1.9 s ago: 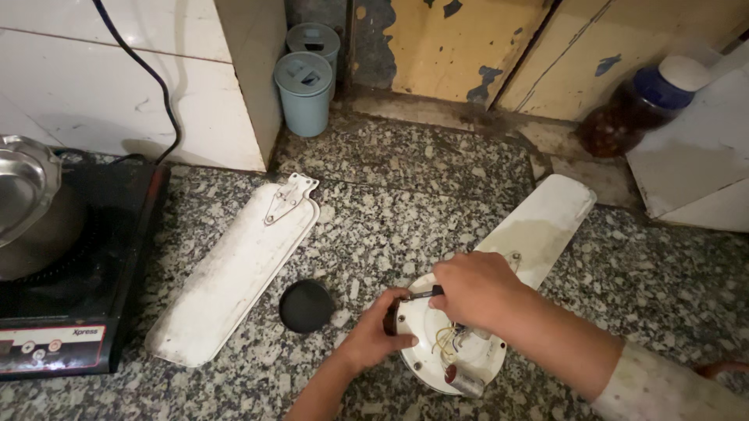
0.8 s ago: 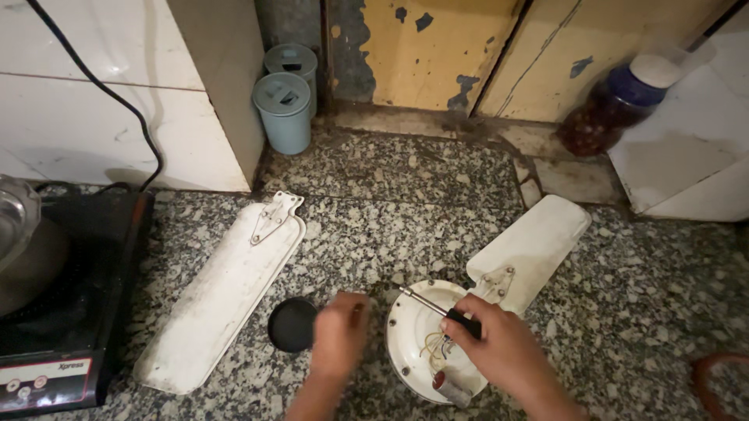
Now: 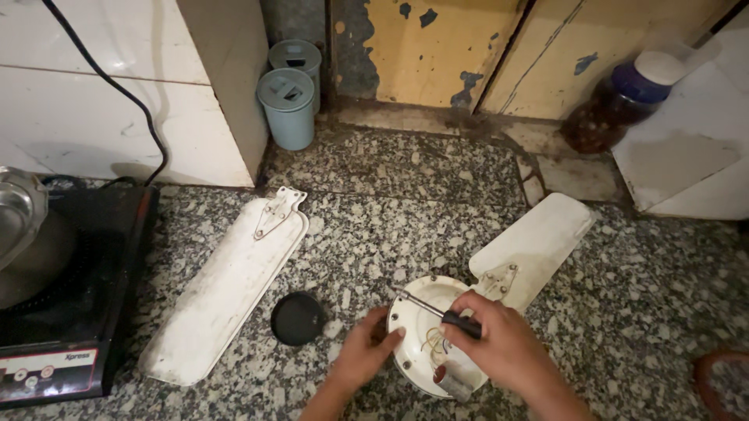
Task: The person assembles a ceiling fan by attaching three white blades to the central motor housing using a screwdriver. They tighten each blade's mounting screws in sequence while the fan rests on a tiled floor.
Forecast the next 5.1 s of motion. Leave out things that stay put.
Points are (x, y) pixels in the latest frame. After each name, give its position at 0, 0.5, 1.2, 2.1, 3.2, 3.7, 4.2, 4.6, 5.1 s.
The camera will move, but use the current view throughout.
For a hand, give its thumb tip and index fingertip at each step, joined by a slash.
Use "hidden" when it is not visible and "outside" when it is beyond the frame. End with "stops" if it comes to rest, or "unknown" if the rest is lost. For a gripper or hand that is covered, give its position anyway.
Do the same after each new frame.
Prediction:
black-handled screwdriver: (445, 316) (441, 312) (426, 316) (412, 315) (416, 310) (416, 311) (409, 314) stops
right hand: (440, 329)/(457, 320) (445, 328)/(447, 317) (431, 324)/(429, 320) (415, 319)/(429, 316) (419, 316)/(435, 306) (416, 324)/(427, 298) (415, 315)/(434, 310) (418, 320)/(431, 305) (415, 324)/(435, 312)

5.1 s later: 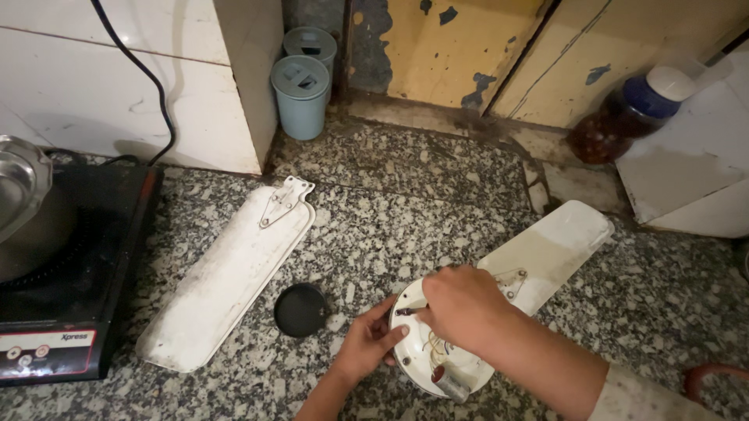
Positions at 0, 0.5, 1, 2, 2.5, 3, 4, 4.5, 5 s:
black-handled screwdriver: (418, 310) (418, 310) (426, 308) (421, 309) (427, 309) (414, 311) (453, 287) (431, 265) (429, 262)
left hand: (407, 328)/(398, 298) (406, 328)/(399, 298) (404, 328)/(395, 299) (406, 329)/(394, 298) (405, 332)/(395, 296) (404, 331)/(400, 302) (384, 324)/(394, 304) (411, 309)/(397, 311) (391, 324)/(399, 307)
right hand: (424, 322)/(443, 311) (424, 314)/(443, 308) (427, 319)/(429, 290) (427, 313)/(443, 305) (433, 320)/(435, 295) (425, 311)/(444, 307) (453, 302)/(458, 278) (431, 279)/(439, 258) (427, 274)/(436, 259)

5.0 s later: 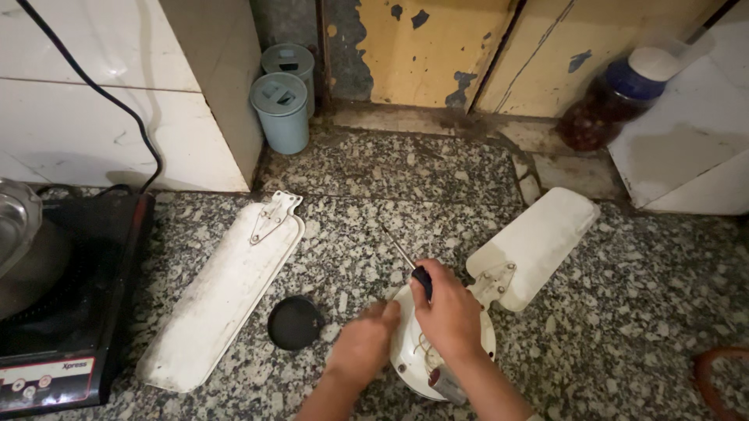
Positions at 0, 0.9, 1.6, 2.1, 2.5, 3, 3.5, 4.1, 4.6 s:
white fan blade with bracket: (221, 294) (221, 294) (221, 294) (221, 294) (224, 293) (230, 297) (225, 317) (269, 328) (275, 327)
left hand: (384, 332)/(391, 314) (387, 331)/(394, 320) (316, 309)/(310, 301) (276, 290)/(243, 263) (266, 299)/(213, 254) (264, 291)/(210, 248) (266, 290)/(243, 269) (306, 317)/(296, 288) (305, 303)/(305, 282)

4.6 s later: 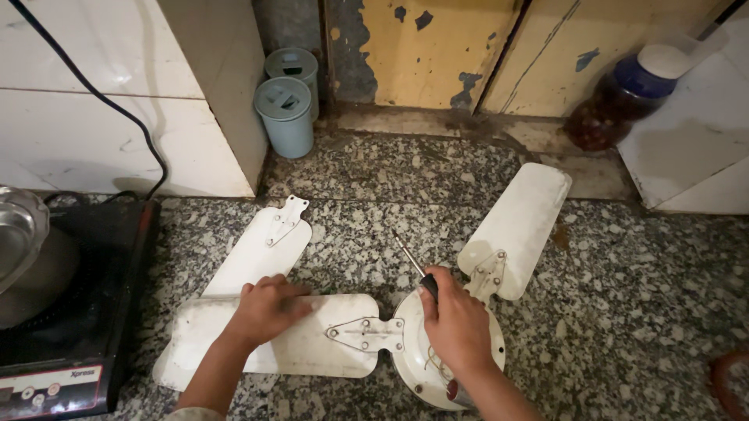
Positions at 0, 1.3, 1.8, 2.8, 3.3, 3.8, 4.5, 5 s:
white fan blade with bracket: (281, 336) (279, 356) (281, 354) (275, 343) stops
round black lid: hidden (310, 296) (324, 286) stops
left hand: (310, 311)/(310, 289) (318, 301)/(309, 283) (366, 358)/(354, 280) (345, 391)/(370, 306) (349, 394)/(374, 308) (347, 401)/(370, 311) stops

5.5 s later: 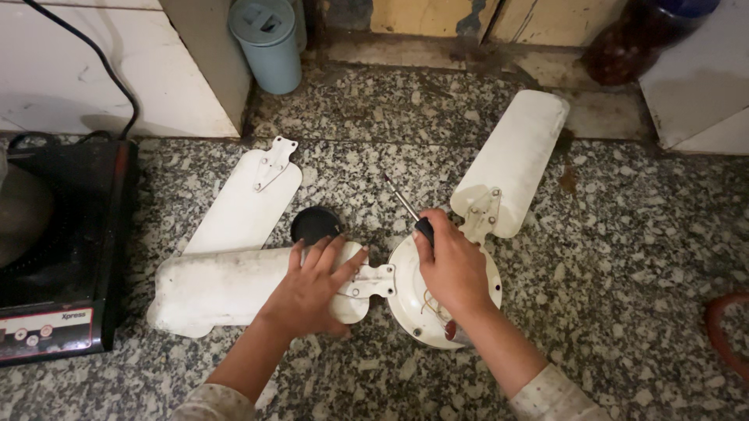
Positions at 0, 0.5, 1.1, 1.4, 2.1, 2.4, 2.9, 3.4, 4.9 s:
black-handled screwdriver: (417, 219) (416, 219) (416, 220) (415, 220) (416, 219) (417, 218) (451, 210) (419, 234) (429, 222)
right hand: (418, 234)/(427, 217) (415, 234)/(425, 219) (416, 236)/(426, 219) (417, 235)/(427, 220) (417, 234)/(426, 218) (416, 234)/(425, 218) (449, 226)/(450, 205) (415, 269)/(421, 212) (431, 243)/(437, 213)

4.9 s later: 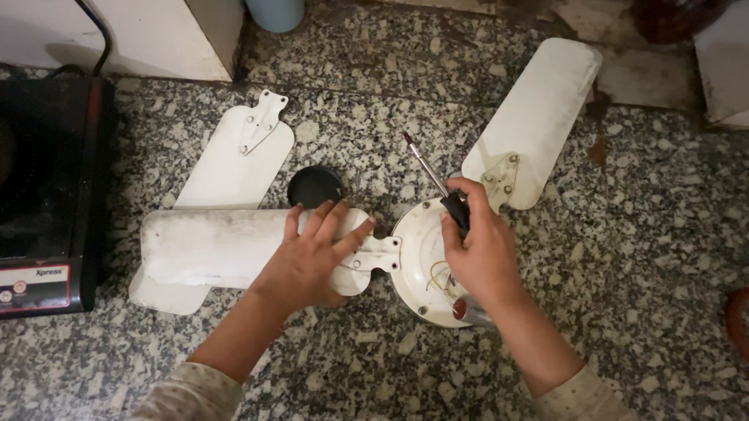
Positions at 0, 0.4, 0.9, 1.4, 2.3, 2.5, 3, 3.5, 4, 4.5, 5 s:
white fan blade with bracket: (263, 249) (265, 249) (264, 248) (265, 248) (267, 248) (267, 248) (266, 243) (267, 230) (268, 228) stops
left hand: (344, 308)/(375, 218) (342, 305)/(372, 219) (340, 307)/(372, 223) (340, 309)/(372, 224) (343, 308)/(375, 221) (344, 308)/(375, 219) (341, 302)/(375, 213) (342, 293)/(377, 211) (334, 291)/(376, 213) (335, 290)/(377, 213) (345, 293)/(373, 192)

